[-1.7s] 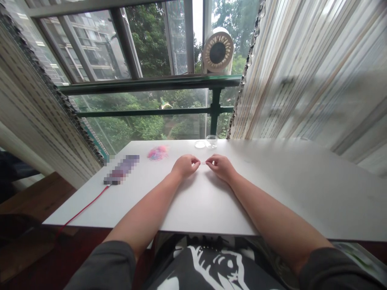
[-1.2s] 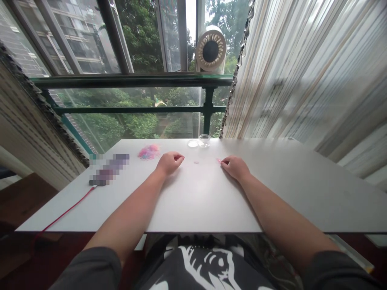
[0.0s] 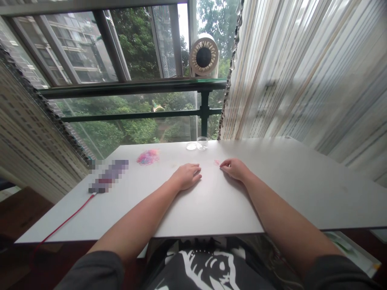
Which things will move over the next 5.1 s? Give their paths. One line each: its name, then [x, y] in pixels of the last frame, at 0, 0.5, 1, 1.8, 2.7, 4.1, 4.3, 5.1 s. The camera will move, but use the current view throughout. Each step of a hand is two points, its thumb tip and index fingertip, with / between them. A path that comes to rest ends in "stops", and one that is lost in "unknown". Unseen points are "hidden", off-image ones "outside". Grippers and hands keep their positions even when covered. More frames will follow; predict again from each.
small pink rubber band: hidden hidden hidden hidden hidden [200, 167] [204, 169] [206, 175]
left hand: [201, 176]/[202, 171] [200, 174]/[200, 168] [197, 174]/[199, 173] [156, 157]/[157, 158] [151, 172]/[147, 167] [197, 169]/[199, 168] [202, 171]/[203, 171] [204, 177]/[204, 173]
right hand: [223, 168]/[221, 169] [221, 166]/[218, 166] [227, 162]/[223, 163] [222, 163]/[226, 168] [214, 169]/[225, 174] [210, 173]/[212, 174] [208, 175]/[208, 173] [208, 175]/[209, 177]

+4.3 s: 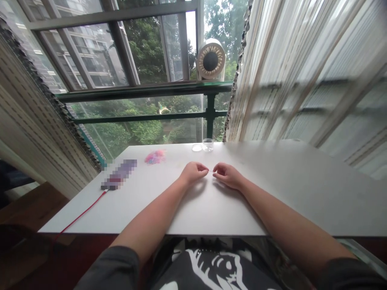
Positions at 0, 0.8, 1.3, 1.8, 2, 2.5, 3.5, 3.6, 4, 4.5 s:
small pink rubber band: [210, 170] [211, 175] [211, 175] [212, 174] [212, 173] [218, 171] [211, 175] [210, 176] [214, 173] [225, 166]
left hand: [208, 171]/[208, 171] [210, 178]/[210, 173] [209, 178]/[210, 174] [209, 178]/[211, 176] [209, 178]/[211, 175] [204, 176]/[206, 175] [207, 179]/[207, 178] stops
right hand: [214, 175]/[214, 174] [214, 176]/[214, 177] [214, 176]/[214, 178] [214, 175]/[214, 177] [214, 175]/[215, 177] [219, 171]/[220, 173] [215, 176]/[216, 177] [214, 176]/[215, 178] [216, 174]/[216, 176] [227, 167]/[228, 169]

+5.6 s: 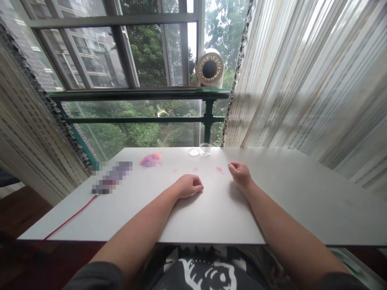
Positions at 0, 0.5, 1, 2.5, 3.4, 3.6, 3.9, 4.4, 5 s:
left hand: [203, 188]/[200, 189] [173, 184]/[171, 186] [159, 171]/[154, 168] [191, 170]/[191, 173] [194, 177]/[194, 181] [195, 177]/[194, 180] [195, 178]/[194, 180] [197, 180]/[196, 180] [188, 176]/[189, 177]
right hand: [229, 167]/[235, 173] [213, 182]/[220, 184] [211, 183]/[219, 185] [193, 178]/[194, 173] [199, 179]/[199, 180] stops

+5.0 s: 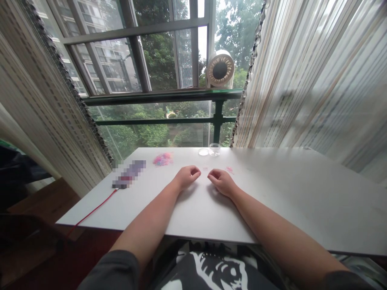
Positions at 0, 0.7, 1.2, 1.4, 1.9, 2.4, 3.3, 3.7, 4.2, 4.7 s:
small yellow rubber band: [201, 173] [185, 169] [185, 169] [186, 170] hidden hidden hidden hidden hidden hidden
small pink rubber band: hidden hidden hidden hidden hidden hidden hidden hidden [162, 165] [172, 164]
left hand: [199, 174]/[199, 175] [185, 170]/[185, 171] [184, 170]/[184, 170] [183, 171]/[183, 171] [167, 169]/[165, 167] [158, 170]/[157, 162] [157, 169]/[156, 167] [160, 170]/[160, 169] [161, 166]/[160, 166] [172, 165]/[171, 163]

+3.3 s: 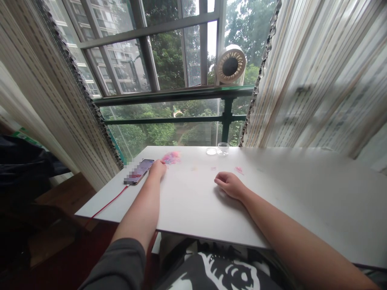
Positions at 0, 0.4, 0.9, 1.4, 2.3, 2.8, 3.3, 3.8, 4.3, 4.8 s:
small pink rubber band: hidden hidden [170, 163] [180, 163] [213, 182] [213, 179] stops
left hand: [165, 167]/[165, 165] [169, 168]/[168, 168] [169, 164]/[168, 164] [181, 163]/[179, 161] [212, 183]/[211, 181] [210, 181]/[211, 179] stops

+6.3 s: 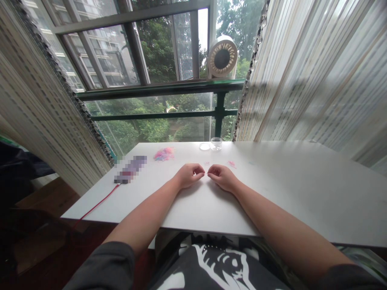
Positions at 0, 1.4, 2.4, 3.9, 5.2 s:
small pink rubber band: [206, 173] [206, 174] [222, 165] hidden hidden
left hand: [203, 175]/[204, 175] [203, 175]/[202, 176] [201, 174]/[201, 175] [196, 174]/[195, 173] [166, 162]/[163, 157]
right hand: [210, 175]/[209, 176] [210, 175]/[209, 176] [223, 166]/[222, 168] [214, 177]/[214, 181] [214, 176]/[214, 180]

